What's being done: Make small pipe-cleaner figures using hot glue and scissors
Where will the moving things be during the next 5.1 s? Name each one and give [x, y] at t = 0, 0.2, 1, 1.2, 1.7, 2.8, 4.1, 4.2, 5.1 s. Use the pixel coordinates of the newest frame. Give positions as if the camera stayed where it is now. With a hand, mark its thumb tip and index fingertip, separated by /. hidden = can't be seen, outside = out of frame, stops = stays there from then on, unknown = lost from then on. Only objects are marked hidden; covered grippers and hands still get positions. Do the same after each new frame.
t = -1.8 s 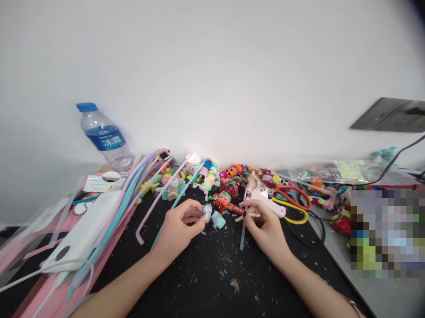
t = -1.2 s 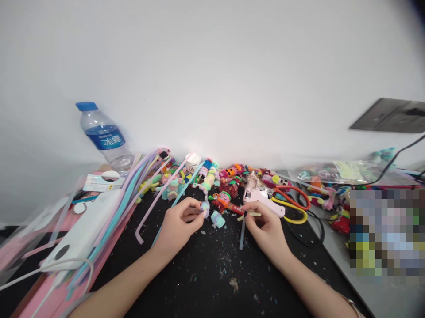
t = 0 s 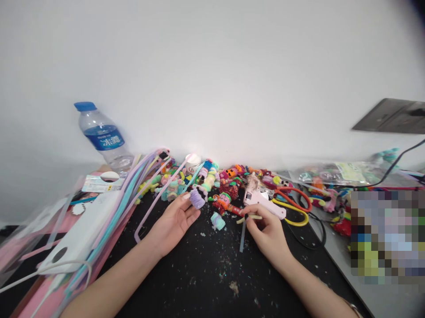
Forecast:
purple pipe-cleaner coil: [197, 198] [196, 198] [203, 209] [203, 209] [204, 210] stops
short pale yellow pipe cleaner: [248, 216] [248, 216] [249, 217] [248, 217] [248, 217] [248, 217] [231, 234] [223, 234] [221, 230]
left hand: [188, 195]/[191, 193] [187, 195]/[191, 192] [201, 212]/[198, 205] [201, 214]/[199, 209] [201, 214]/[199, 209] [202, 216]/[206, 212] [218, 234]/[222, 241] [216, 234]/[220, 241] [215, 232]/[220, 237]
right hand: [248, 217]/[243, 216] [248, 218]/[243, 215] [248, 217]/[243, 215] [248, 218]/[242, 215] [247, 218]/[242, 215] [248, 218]/[242, 215] [234, 236]/[225, 234] [233, 236]/[224, 241] [230, 236]/[222, 236]

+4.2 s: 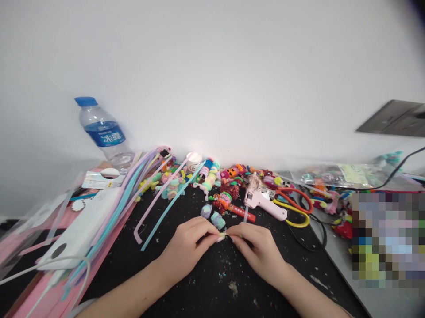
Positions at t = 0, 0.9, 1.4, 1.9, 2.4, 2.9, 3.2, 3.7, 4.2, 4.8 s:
short pale yellow pipe cleaner: [223, 234] [222, 230] [224, 233] [224, 242] [222, 241] [223, 238] [224, 237] [223, 239] [226, 247] [227, 236]
left hand: [217, 234]/[221, 241] [215, 232]/[220, 237] [218, 229]/[221, 238] [220, 235]/[215, 251] [218, 231]/[212, 249] [217, 229]/[218, 248] [220, 232]/[216, 251] [220, 225]/[220, 248] [226, 239]/[220, 258] [221, 231]/[223, 250]
right hand: [233, 236]/[224, 241] [230, 236]/[222, 236] [231, 233]/[226, 241] [227, 242]/[231, 256] [227, 240]/[232, 256] [231, 237]/[233, 252] [231, 235]/[234, 249] [231, 236]/[231, 250] [229, 243]/[230, 258] [234, 234]/[235, 249]

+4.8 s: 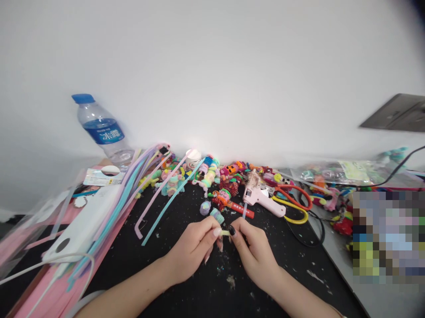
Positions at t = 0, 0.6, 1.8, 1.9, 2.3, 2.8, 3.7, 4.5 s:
short pale yellow pipe cleaner: [225, 232] [225, 234] [225, 232] [224, 232] [225, 233] [224, 234] [224, 235] [227, 244]
left hand: [219, 227]/[221, 245] [220, 229]/[219, 247] [220, 230]/[223, 245] [219, 230]/[220, 245] [219, 231]/[220, 243] [226, 237]/[217, 254] [220, 234]/[216, 247] [225, 235]/[220, 253]
right hand: [232, 230]/[232, 244] [231, 234]/[233, 247] [230, 230]/[229, 242] [230, 231]/[229, 243] [232, 233]/[230, 244] [227, 237]/[225, 251] [229, 234]/[232, 246] [231, 238]/[235, 257]

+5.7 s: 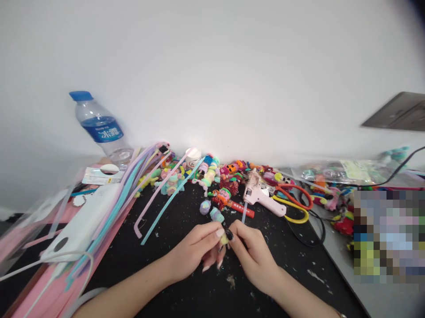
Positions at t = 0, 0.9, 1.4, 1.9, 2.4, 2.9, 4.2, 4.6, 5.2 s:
purple pipe-cleaner coil: [205, 207] [205, 207] [205, 207] [205, 207] [206, 209] [216, 226] [202, 203] [201, 206] [199, 207]
short pale yellow pipe cleaner: [224, 238] hidden hidden [221, 231] [231, 215] [225, 225] [206, 226] stops
left hand: [224, 230]/[222, 251] [223, 242]/[221, 266] [228, 242]/[226, 266] [218, 225]/[219, 250] [205, 213]/[209, 203] [216, 229]/[224, 223] [197, 203]/[200, 191] [194, 202]/[202, 197] [194, 204]/[203, 193]
right hand: [229, 235]/[231, 250] [228, 240]/[228, 257] [228, 241]/[229, 243] [227, 231]/[225, 235] [235, 215]/[235, 219] [229, 222]/[231, 230] [242, 214]/[250, 232] [244, 211]/[249, 226] [242, 212]/[252, 231]

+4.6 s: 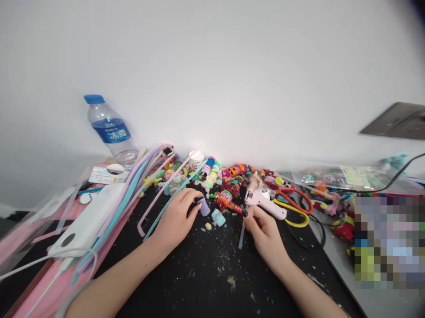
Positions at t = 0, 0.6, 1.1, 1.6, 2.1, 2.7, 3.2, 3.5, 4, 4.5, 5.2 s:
long turquoise pipe cleaner: [170, 199] [170, 199] [180, 194] [208, 217] [218, 232] [214, 228] [215, 232] [220, 239] [219, 238] [214, 237] [219, 248]
left hand: [197, 203]/[205, 198] [197, 204]/[207, 194] [186, 193]/[190, 186] [212, 215]/[211, 208] [223, 238]/[224, 226] [216, 224]/[213, 241] [222, 225]/[225, 235] [228, 244]/[224, 244] [226, 238]/[223, 251] [222, 231]/[224, 240] [225, 252]/[222, 253]
right hand: [245, 213]/[251, 227] [244, 214]/[254, 233] [246, 214]/[250, 228] [245, 220]/[242, 205] [241, 226]/[227, 212] [237, 232]/[222, 220] [241, 225]/[228, 214] [240, 223]/[231, 214] [234, 228]/[225, 218] [234, 232]/[224, 223] [239, 225]/[230, 219]

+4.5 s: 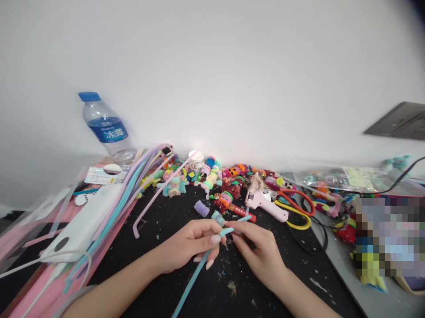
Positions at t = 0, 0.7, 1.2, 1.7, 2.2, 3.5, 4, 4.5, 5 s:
long turquoise pipe cleaner: [214, 242] [219, 254] [291, 242] [272, 244] [287, 252] [293, 274] [298, 285] [301, 285] [303, 297]
left hand: [223, 235]/[224, 245] [225, 258]/[222, 258] [203, 201]/[214, 209] [210, 211]/[210, 211] [219, 226]/[217, 238] [217, 233]/[212, 245] [219, 230]/[216, 252] [223, 238]/[217, 261] [226, 243]/[212, 262]
right hand: [235, 236]/[224, 227] [240, 228]/[230, 222] [261, 220]/[254, 219] [243, 231]/[229, 226] [236, 230]/[238, 246] [230, 234]/[233, 245] [229, 238]/[232, 251] [226, 244]/[232, 260] [224, 246]/[233, 264]

